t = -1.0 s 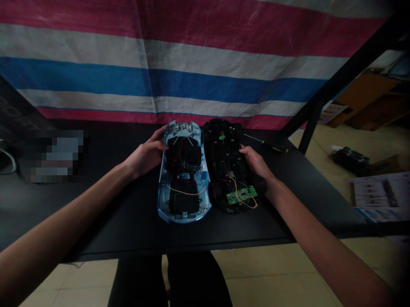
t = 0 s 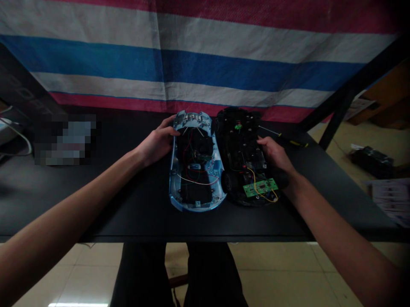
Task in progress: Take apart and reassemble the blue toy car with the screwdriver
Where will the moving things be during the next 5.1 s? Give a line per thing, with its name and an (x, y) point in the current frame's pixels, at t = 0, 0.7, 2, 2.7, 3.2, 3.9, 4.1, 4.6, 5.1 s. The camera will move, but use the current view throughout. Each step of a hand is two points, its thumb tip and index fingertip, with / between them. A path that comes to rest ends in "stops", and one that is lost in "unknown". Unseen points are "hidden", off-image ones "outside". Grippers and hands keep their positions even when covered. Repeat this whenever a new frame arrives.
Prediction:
black toy car chassis: (246, 156) (243, 157) (246, 152) (243, 154) (263, 140) (254, 142) (256, 145) (243, 144) (202, 161)
right hand: (254, 142)/(247, 139) (253, 141)/(244, 136) (257, 139)/(250, 138) (255, 139)/(244, 134) (272, 128)/(248, 129) (275, 125)/(242, 126) (274, 125)/(240, 129) (267, 113)/(230, 130) (167, 122)/(198, 108)

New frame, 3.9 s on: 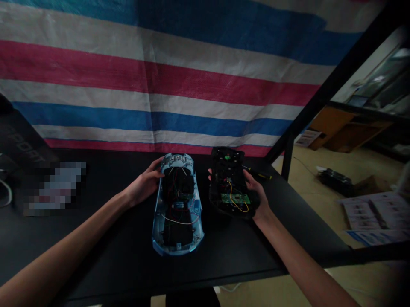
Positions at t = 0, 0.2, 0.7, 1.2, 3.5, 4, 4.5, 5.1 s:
black toy car chassis: (230, 181) (232, 183) (221, 184) (185, 205) (180, 204) stops
right hand: (243, 168)/(219, 168) (242, 167)/(218, 170) (234, 161)/(210, 172) (156, 175)/(183, 156) unknown

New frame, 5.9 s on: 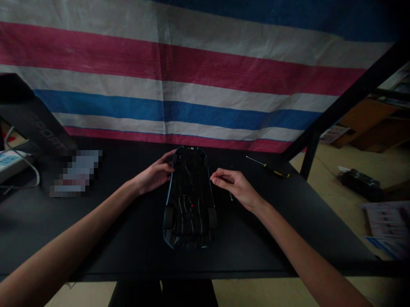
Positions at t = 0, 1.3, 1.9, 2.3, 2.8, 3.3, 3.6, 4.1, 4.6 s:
small black-handled screwdriver: (229, 191) (229, 191) (227, 172) (231, 167) (230, 168) (229, 167) (229, 168) (230, 172) (231, 174)
right hand: (211, 182)/(211, 182) (208, 178)/(211, 173) (222, 165)/(225, 160) (231, 166)/(242, 157) (227, 167)/(239, 157) (228, 168)/(240, 157) (227, 169)/(241, 157) (225, 169)/(232, 162) (231, 167)/(228, 162)

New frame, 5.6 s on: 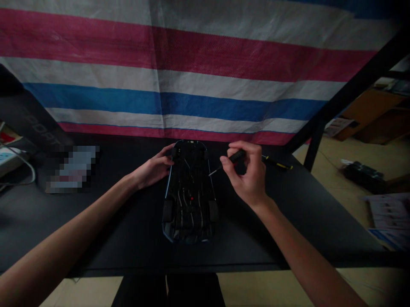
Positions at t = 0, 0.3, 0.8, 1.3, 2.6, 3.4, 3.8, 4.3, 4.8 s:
small black-handled screwdriver: (228, 162) (217, 157) (218, 159) (221, 158) (225, 159) (222, 159) (226, 159) stops
right hand: (223, 160)/(227, 148) (218, 154)/(208, 148) (224, 151)/(209, 144) (224, 151)/(213, 146) (224, 154)/(215, 147) (222, 156)/(211, 151) (221, 154)/(214, 151) (225, 153)/(216, 150) (223, 154)/(216, 153)

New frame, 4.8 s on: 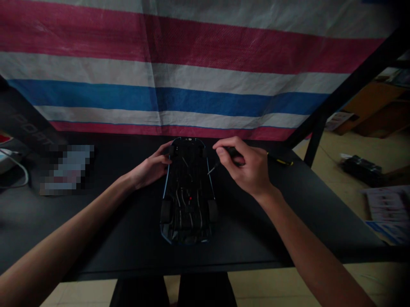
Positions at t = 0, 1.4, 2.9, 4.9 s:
right hand: (221, 151)/(213, 150) (222, 141)/(212, 149) (231, 157)/(228, 157) unknown

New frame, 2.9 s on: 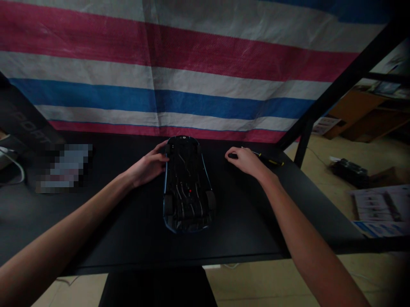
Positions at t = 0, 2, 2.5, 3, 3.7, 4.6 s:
small black-handled screwdriver: hidden hidden hidden (246, 169) hidden (166, 148)
left hand: (168, 160)/(174, 142) (167, 167)/(173, 142) (167, 166)/(171, 143) (165, 168)/(169, 143) (167, 160)/(172, 150) (167, 161)/(169, 156)

